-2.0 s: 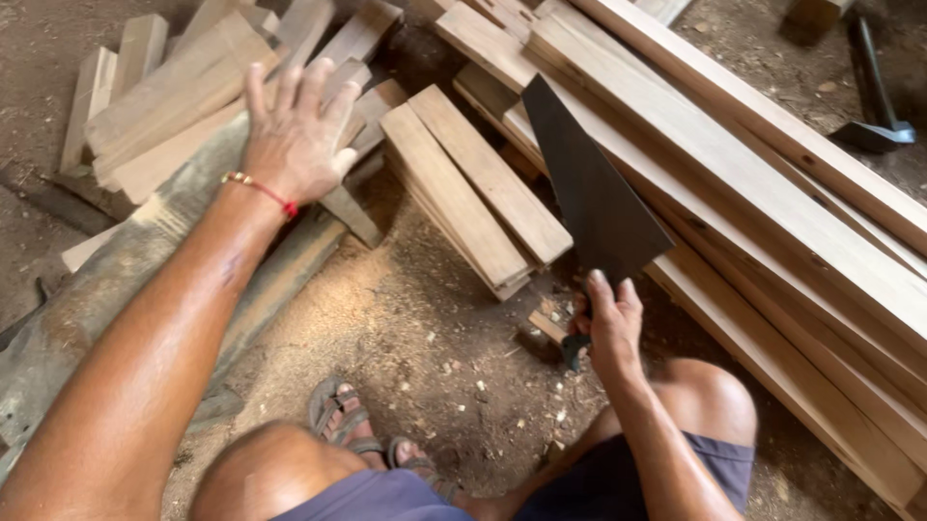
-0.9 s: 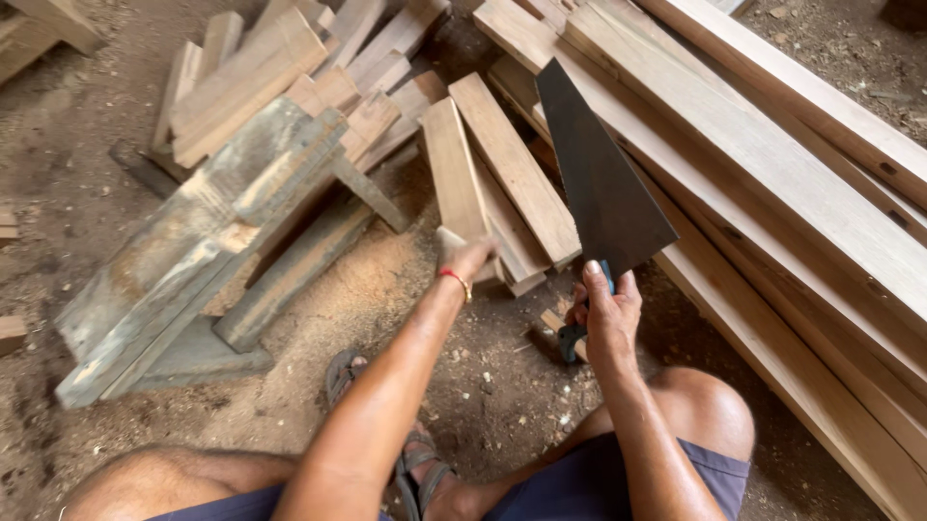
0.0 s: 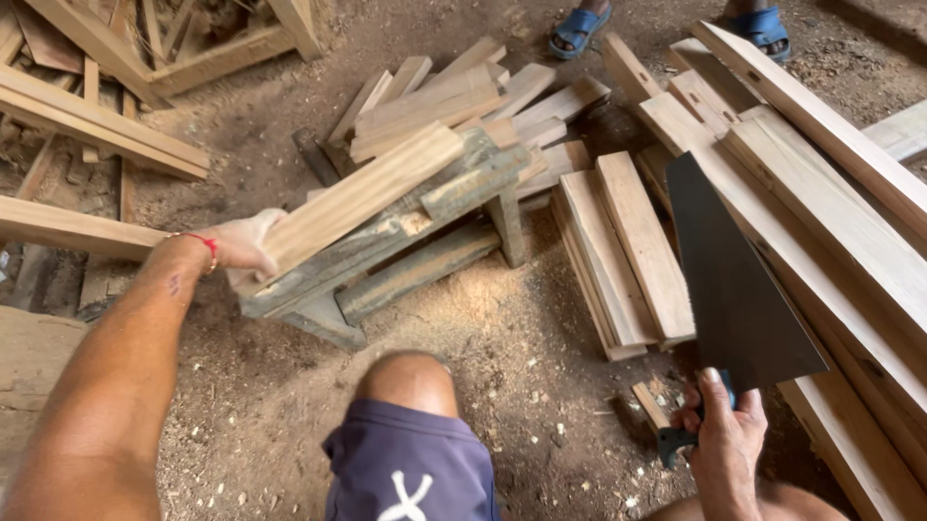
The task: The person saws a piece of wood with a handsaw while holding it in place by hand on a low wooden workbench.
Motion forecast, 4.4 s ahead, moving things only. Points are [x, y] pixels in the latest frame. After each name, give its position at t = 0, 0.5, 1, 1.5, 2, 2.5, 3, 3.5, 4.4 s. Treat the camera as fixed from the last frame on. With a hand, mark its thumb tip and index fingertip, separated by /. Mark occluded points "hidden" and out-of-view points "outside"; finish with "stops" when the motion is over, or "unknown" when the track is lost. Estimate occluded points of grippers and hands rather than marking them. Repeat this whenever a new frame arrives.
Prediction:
handsaw with dark blade: [731, 301] [707, 308] [572, 268] [483, 243] [455, 228] [446, 227] [443, 226] [438, 222] [457, 252]
short light wooden plank: [355, 200] [342, 225] [323, 226] [301, 226] stops
left hand: [270, 281]/[291, 224] [342, 223]/[335, 180] [413, 234]/[396, 171] [416, 241]/[388, 168] [409, 244]/[386, 169] [407, 243]/[381, 168] [406, 246]/[381, 171] [404, 245]/[382, 170] [413, 247]/[372, 176]
right hand: [708, 375]/[715, 379] [682, 398]/[684, 408] [596, 372]/[587, 373] [509, 328]/[493, 319] [490, 305]/[479, 318] [478, 302]/[470, 316] [474, 308]/[465, 324] [470, 299]/[463, 316] [490, 334]/[488, 347]

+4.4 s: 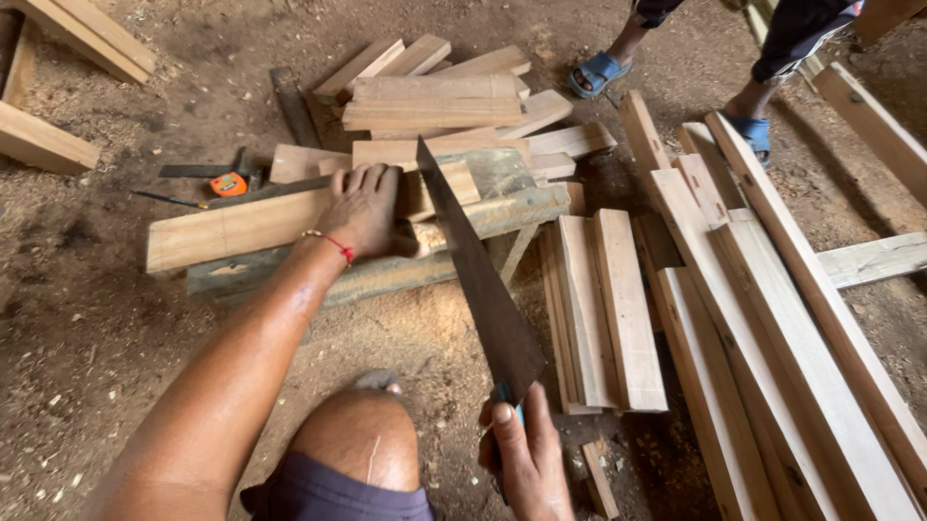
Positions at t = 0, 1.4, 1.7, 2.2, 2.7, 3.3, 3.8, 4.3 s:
handsaw with dark blade: [485, 297] [499, 329] [450, 205] [502, 336] [458, 211] [452, 203] [479, 279] [516, 364]
right hand: [510, 403]/[495, 409] [515, 433]/[531, 406] [459, 283]/[466, 269] [519, 451]/[529, 409] [467, 290]/[472, 284] [461, 275]/[463, 270] [486, 379]/[485, 370] [540, 478]/[555, 450]

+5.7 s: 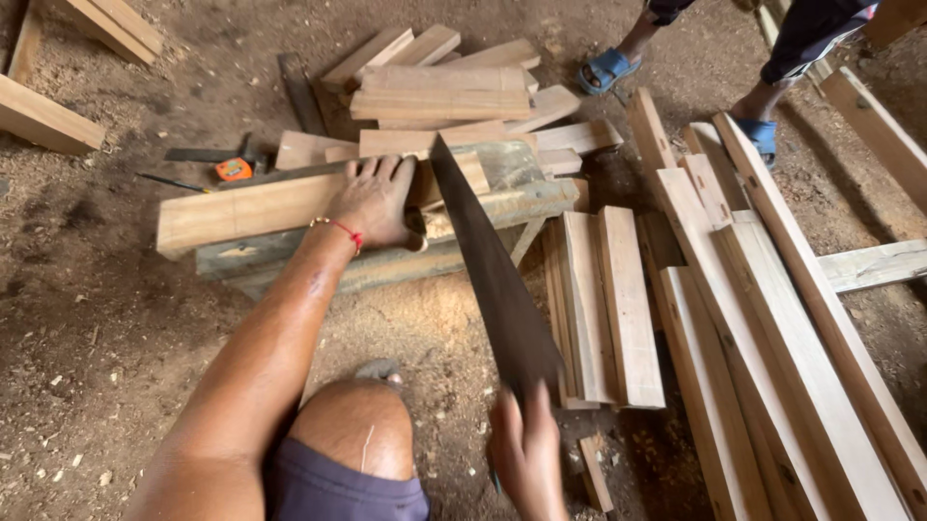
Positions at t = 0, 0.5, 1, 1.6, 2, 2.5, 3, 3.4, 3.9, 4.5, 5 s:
handsaw with dark blade: [497, 289] [520, 351] [489, 279] [476, 231] [473, 217] [516, 341] [466, 202] [513, 333] [508, 332] [503, 312] [468, 202]
right hand: [508, 394]/[505, 389] [513, 419]/[502, 420] [499, 382]/[496, 380] [483, 331]/[495, 316] [479, 313]/[482, 306] [531, 461]/[533, 438] [480, 298]/[489, 286] [523, 437]/[522, 435] [525, 448]/[532, 441] [510, 422]/[510, 422] [480, 305]/[489, 291]

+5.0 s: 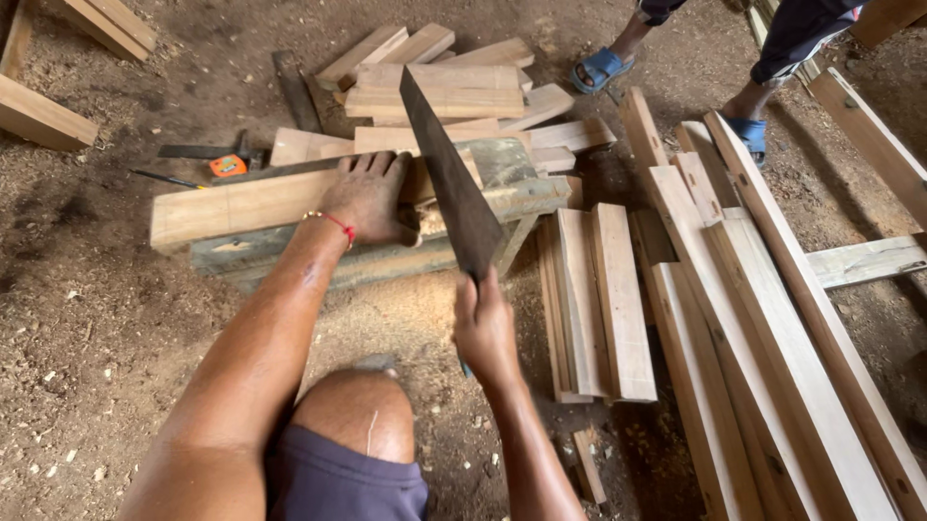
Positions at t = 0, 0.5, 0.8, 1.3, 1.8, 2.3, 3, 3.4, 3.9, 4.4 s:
handsaw with dark blade: [459, 195] [470, 234] [493, 291] [467, 218] [476, 241] [495, 319] [561, 357] [555, 353] stops
left hand: [417, 250]/[400, 154] [417, 249]/[398, 153] [417, 250]/[401, 154] [420, 250]/[404, 156] [424, 252]/[403, 153] [422, 250]/[404, 153] [427, 191]/[410, 143] [429, 205]/[410, 173] [435, 213]/[413, 183] [423, 166]/[411, 149]
right hand: [472, 298]/[481, 284] [482, 327]/[483, 325] [507, 393]/[509, 390] [479, 310]/[482, 304] [491, 338]/[490, 336] [507, 436]/[497, 433] [545, 458]/[538, 436] [539, 448]/[526, 429] [538, 440]/[521, 427] [550, 456]/[543, 434]

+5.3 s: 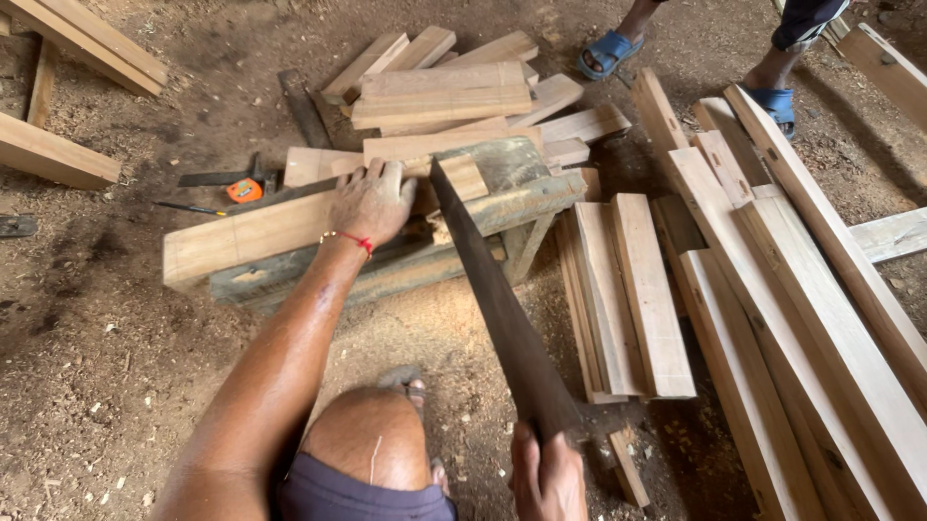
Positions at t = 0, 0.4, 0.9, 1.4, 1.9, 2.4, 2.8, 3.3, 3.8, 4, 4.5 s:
handsaw with dark blade: [510, 321] [471, 245] [562, 370] [574, 354] [566, 348] [573, 345] [515, 266] [488, 251] [466, 216] [476, 235] [461, 210]
short light wooden plank: [324, 221] [324, 220] [328, 211] [326, 191] [320, 234] [318, 223] [315, 221] [317, 221] [314, 220] stops
left hand: [413, 183]/[398, 175] [409, 179]/[396, 178] [416, 173]/[399, 168] [432, 190]/[400, 146] [426, 220]/[431, 179] [435, 258]/[421, 166] [435, 255]/[416, 160] [432, 255]/[415, 160] stops
right hand: [529, 428]/[520, 428] [499, 338]/[493, 343] [577, 485]/[579, 463] [573, 461]/[555, 459] [562, 449]/[545, 455] [567, 445]/[553, 437] [529, 387]/[519, 386] [514, 353]/[503, 354] [490, 317]/[487, 316] [500, 340]/[493, 349] [488, 313]/[485, 307]

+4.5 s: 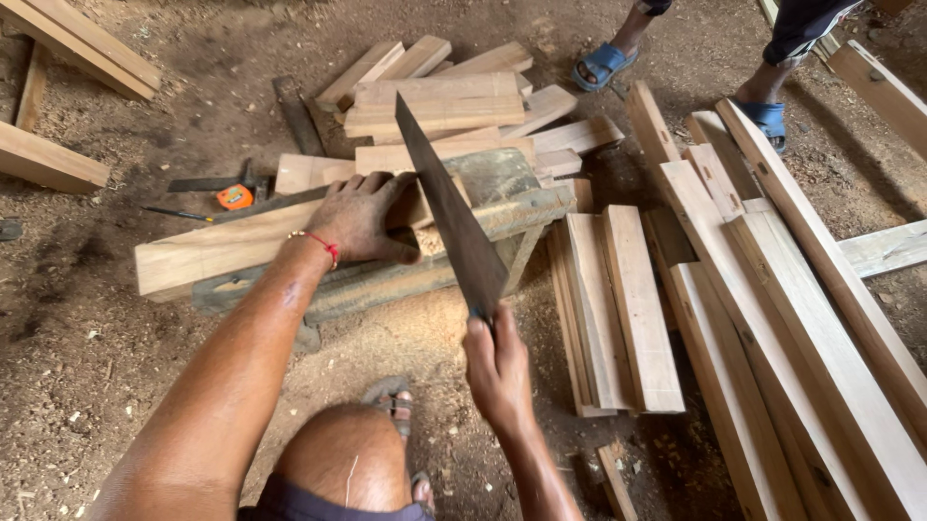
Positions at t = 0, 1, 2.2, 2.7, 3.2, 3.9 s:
handsaw with dark blade: [456, 227] [498, 310] [448, 209] [478, 275] [502, 332] [495, 309]
left hand: [421, 269]/[406, 176] [424, 268]/[401, 173] [422, 271]/[390, 177] [421, 272]/[385, 175] [420, 273]/[388, 181] [422, 272]/[388, 173]
right hand: [482, 333]/[479, 327] [519, 423]/[518, 401] [469, 303]/[474, 291] [497, 379]/[504, 362] [520, 458]/[520, 429] [514, 429]/[512, 413]

